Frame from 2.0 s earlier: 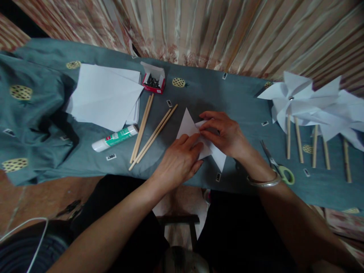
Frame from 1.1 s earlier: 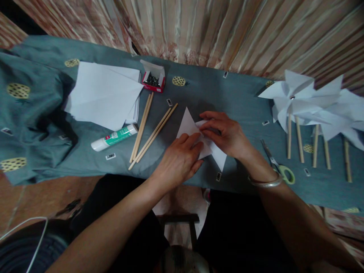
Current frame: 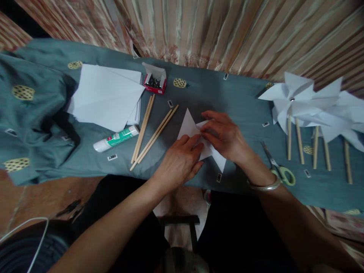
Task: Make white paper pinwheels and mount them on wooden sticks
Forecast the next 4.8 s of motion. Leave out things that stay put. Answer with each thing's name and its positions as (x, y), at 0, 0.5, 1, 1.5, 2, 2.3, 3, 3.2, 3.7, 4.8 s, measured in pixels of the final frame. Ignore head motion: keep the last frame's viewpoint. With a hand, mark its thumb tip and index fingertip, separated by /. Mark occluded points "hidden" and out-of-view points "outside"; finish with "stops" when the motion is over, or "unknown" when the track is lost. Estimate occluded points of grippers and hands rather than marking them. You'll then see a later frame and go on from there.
left hand: (203, 162)/(202, 152) (203, 161)/(203, 149) (203, 163)/(203, 150) (171, 141)/(174, 134) (167, 147)/(181, 136) (173, 146)/(183, 145) (184, 137)/(186, 138) (189, 135)/(191, 136) (196, 133)/(198, 136) (196, 133)/(198, 135)

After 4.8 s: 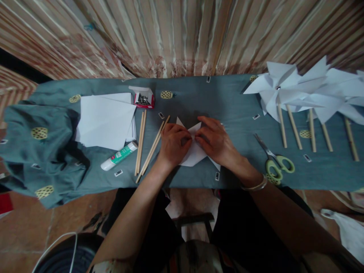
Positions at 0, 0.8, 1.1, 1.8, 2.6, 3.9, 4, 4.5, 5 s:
white folded paper pinwheel: (193, 145) (193, 144) (193, 143) (198, 140) (197, 140) (197, 146) (197, 147) (191, 152) (197, 156)
left hand: (190, 138)/(192, 140) (190, 138)/(192, 139) (189, 138)/(190, 135) (173, 143)/(175, 135) (172, 153)/(172, 141) (187, 152)/(172, 125) (191, 156)/(181, 130) (191, 156)/(187, 146) (195, 156)/(191, 145)
right hand: (197, 136)/(196, 139) (196, 137)/(196, 133) (194, 137)/(198, 127) (193, 138)/(195, 108) (193, 137)/(192, 123) (199, 141)/(197, 133) (199, 143)/(197, 134) (188, 147)/(188, 136) (202, 140)/(200, 135)

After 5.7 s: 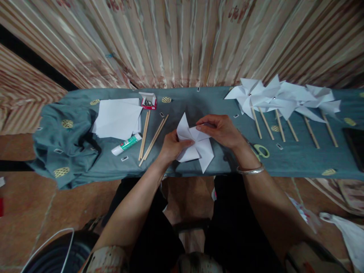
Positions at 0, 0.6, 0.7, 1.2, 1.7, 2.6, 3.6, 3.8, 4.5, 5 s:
white folded paper pinwheel: (195, 142) (188, 133) (188, 135) (188, 137) (190, 136) (187, 134) stops
left hand: (195, 143)/(190, 134) (187, 134)/(183, 129) (189, 135)/(184, 130) (191, 138)/(186, 132) (191, 139)/(186, 133) (187, 135)/(182, 130) (188, 136)/(182, 131) (187, 136)/(181, 129) (185, 133)/(180, 130) (189, 135)/(183, 130)
right hand: (196, 127)/(195, 128) (191, 136)/(191, 130) (187, 137)/(189, 133) (187, 135)/(188, 135) (189, 135)/(191, 135) (189, 134)/(190, 134) (187, 136)/(188, 135) (186, 137)/(187, 136) (191, 129)/(190, 133) (186, 136)/(188, 136)

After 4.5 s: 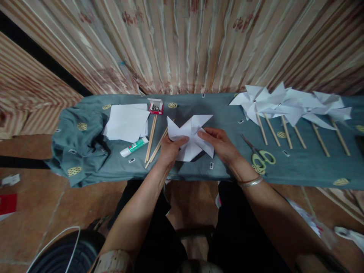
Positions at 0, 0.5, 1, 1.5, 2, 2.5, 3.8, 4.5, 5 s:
left hand: (190, 137)/(186, 134) (194, 140)/(189, 134) (193, 140)/(187, 133) (190, 137)/(186, 133) (196, 140)/(189, 135) (197, 142)/(191, 137) (196, 143)/(190, 134) (197, 143)/(189, 133) (194, 141)/(187, 132)
right hand: (197, 134)/(195, 137) (192, 140)/(193, 140) (192, 142)/(192, 140) (197, 134)/(196, 139) (192, 141)/(194, 139) (194, 140)/(194, 139) (192, 139)/(195, 140) (194, 141)/(195, 141) (193, 142)/(192, 141)

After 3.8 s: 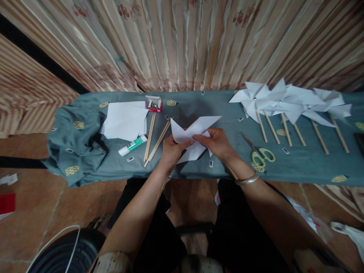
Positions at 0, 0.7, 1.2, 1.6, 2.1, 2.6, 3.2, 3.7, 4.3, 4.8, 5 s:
left hand: (195, 141)/(189, 132) (196, 141)/(188, 131) (194, 139)/(186, 130) (192, 136)/(185, 128) (192, 136)/(185, 130) (194, 138)/(187, 131) (197, 140)/(190, 133) (194, 145)/(185, 125) (193, 141)/(192, 140) stops

